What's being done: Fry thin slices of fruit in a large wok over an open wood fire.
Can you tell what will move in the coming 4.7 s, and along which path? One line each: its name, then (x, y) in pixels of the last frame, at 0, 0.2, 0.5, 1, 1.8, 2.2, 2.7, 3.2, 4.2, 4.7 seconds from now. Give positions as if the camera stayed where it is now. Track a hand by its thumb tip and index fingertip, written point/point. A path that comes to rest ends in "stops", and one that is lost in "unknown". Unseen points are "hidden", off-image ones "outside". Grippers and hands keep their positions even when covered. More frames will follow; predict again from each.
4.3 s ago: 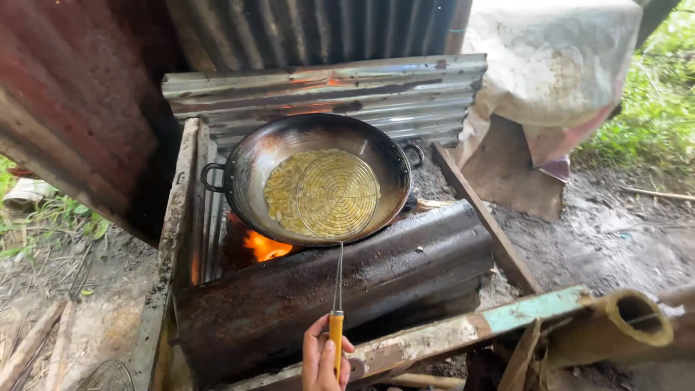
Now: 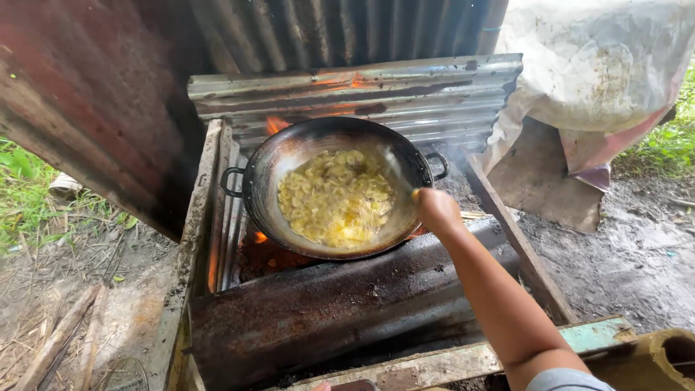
wire skimmer with yellow wooden handle: (397, 177) (375, 185) (389, 184) (357, 208) (360, 234) (345, 230) (364, 210) (378, 212) (403, 171) (394, 178)
right hand: (418, 199)/(417, 198) (407, 198)/(406, 196) (400, 188)/(402, 192) (396, 232)/(390, 226) (397, 263)/(392, 250) (375, 248)/(373, 239) (401, 246)/(397, 236) (425, 259)/(417, 240) (409, 203)/(409, 201) (402, 202)/(396, 193)

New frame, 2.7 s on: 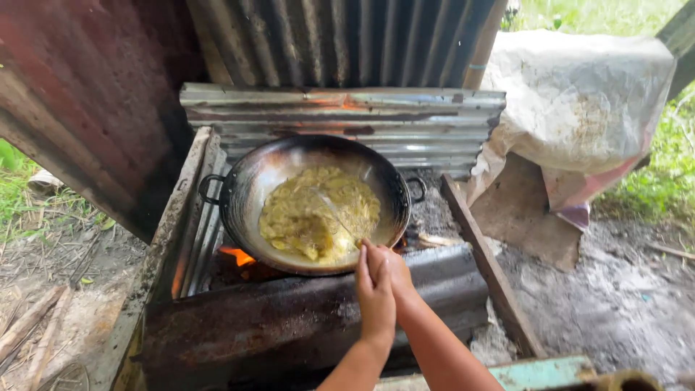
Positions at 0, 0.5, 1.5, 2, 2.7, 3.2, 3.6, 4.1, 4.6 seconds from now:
wire skimmer with yellow wooden handle: (336, 215) (347, 217) (377, 180) (368, 187) (353, 210) (362, 226) (376, 204) (340, 192) (341, 201)
left hand: (384, 259)/(366, 243) (417, 277)/(394, 253) (394, 244)/(369, 228) (392, 239)/(368, 226) (432, 260)/(396, 239) (431, 263)/(398, 243) (419, 255)/(389, 233) (385, 243)/(358, 227) (386, 246)/(371, 235)
right hand: (368, 252)/(366, 242) (388, 266)/(382, 247) (380, 212)/(381, 210) (374, 210)/(370, 202) (401, 246)/(389, 226) (401, 251)/(388, 232) (393, 227)/(391, 216) (364, 212)/(359, 202) (371, 232)/(369, 225)

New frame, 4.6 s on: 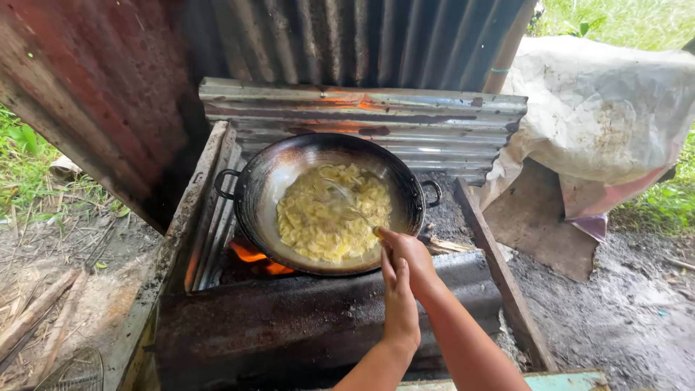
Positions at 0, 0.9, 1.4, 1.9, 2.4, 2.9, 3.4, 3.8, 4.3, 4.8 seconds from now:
wire skimmer with yellow wooden handle: (354, 209) (384, 189) (343, 204) (338, 213) (353, 231) (365, 244) (388, 209) (391, 178) (356, 201) (326, 226)
left hand: (399, 258)/(384, 245) (443, 297)/(417, 263) (405, 283)/(380, 265) (399, 289)/(378, 273) (424, 295)/(395, 271) (442, 300)/(410, 270) (428, 276)/(399, 251) (423, 268)/(394, 247) (391, 266)/(373, 254) (376, 273)/(364, 263)
right hand: (383, 241)/(381, 234) (398, 215)/(395, 206) (376, 232)/(371, 220) (371, 248)/(365, 235) (402, 264)/(393, 246) (420, 263)/(406, 247) (402, 225)/(398, 215) (403, 211)/(400, 199) (377, 232)/(372, 216) (370, 247)/(363, 235)

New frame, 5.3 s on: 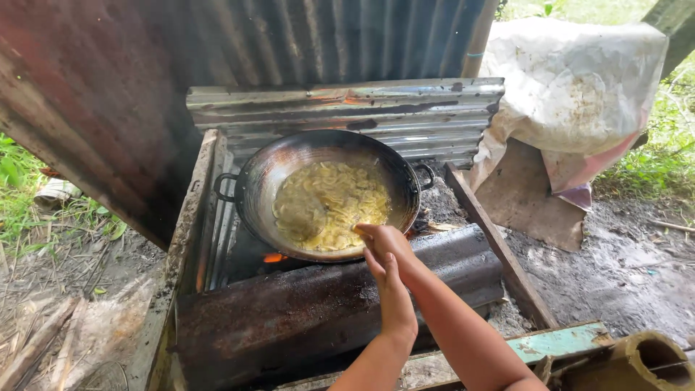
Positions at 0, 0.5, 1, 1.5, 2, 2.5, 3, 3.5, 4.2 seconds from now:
wire skimmer with yellow wooden handle: (323, 219) (340, 211) (364, 203) (366, 165) (356, 173) (346, 196) (360, 227) (371, 198) (359, 178)
left hand: (388, 253)/(368, 247) (397, 256)/(368, 248) (436, 273)/(400, 250) (428, 238)/(393, 220) (417, 221)/(388, 214) (410, 229)/(384, 226) (409, 247)/(384, 238) (430, 233)/(399, 225) (408, 225)/(379, 223)
right hand: (367, 230)/(359, 228) (369, 235)/(363, 222) (396, 225)/(392, 212) (392, 196)/(386, 186) (387, 201)/(380, 188) (382, 218)/(372, 205) (399, 234)/(390, 221) (402, 210)/(399, 200) (391, 200)/(386, 190)

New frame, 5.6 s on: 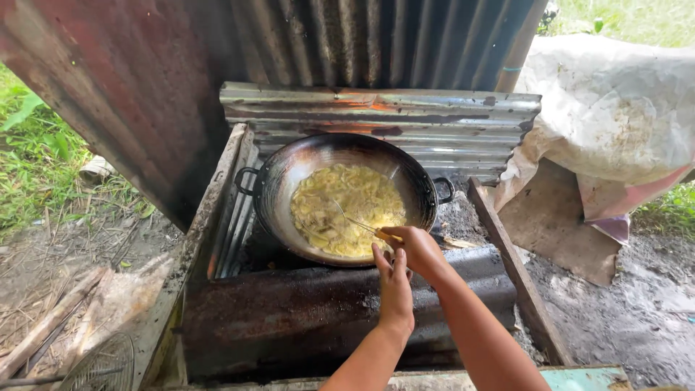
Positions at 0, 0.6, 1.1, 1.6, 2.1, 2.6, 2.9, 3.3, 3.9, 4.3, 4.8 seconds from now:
wire skimmer with yellow wooden handle: (347, 218) (375, 202) (371, 189) (364, 184) (382, 186) (367, 192) (358, 214) (382, 229) (386, 178) (372, 199) (365, 207)
left hand: (398, 249)/(375, 242) (422, 253)/(388, 242) (412, 251)/(386, 241) (395, 243)/(377, 235) (415, 248)/(391, 237) (408, 255)/(383, 244) (415, 264)/(391, 253) (427, 274)/(403, 257) (421, 268)/(393, 253) (417, 263)/(390, 249) (412, 266)/(391, 258)
right hand: (393, 239)/(385, 223) (402, 221)/(397, 210) (398, 208)/(395, 199) (393, 204)/(389, 194) (408, 209)/(407, 200) (398, 221)/(395, 208) (397, 240)/(392, 225) (423, 245)/(418, 233) (411, 209)/(408, 200) (403, 227)/(400, 215) (408, 250)/(398, 232)

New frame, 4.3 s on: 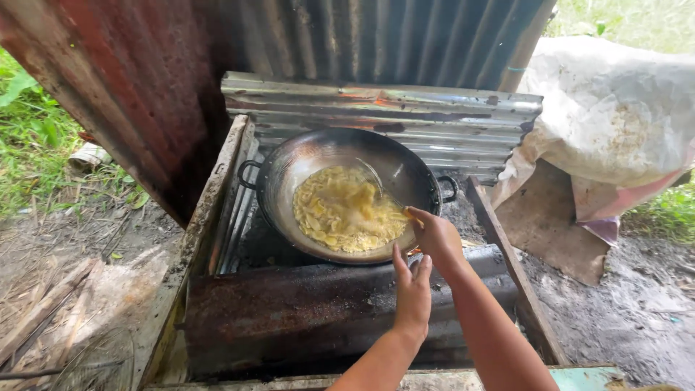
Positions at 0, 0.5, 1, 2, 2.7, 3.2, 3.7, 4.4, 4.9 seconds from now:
wire skimmer with yellow wooden handle: (381, 192) (373, 201) (393, 220) (388, 186) (360, 168) (368, 210) (398, 196) (396, 162) (409, 165)
left hand: (427, 258)/(398, 243) (422, 261)/(399, 252) (425, 264)/(401, 251) (411, 260)/(391, 249) (396, 241)/(380, 231) (420, 245)/(402, 237) (416, 247)/(399, 238) (420, 251)/(401, 238) (430, 258)/(414, 244)
right hand: (411, 222)/(408, 210) (415, 245)/(406, 227) (446, 240)/(435, 225) (403, 204)/(400, 195) (391, 203)/(386, 193) (416, 240)/(407, 222) (415, 207)/(412, 198) (424, 198)/(420, 188) (426, 197)/(423, 188)

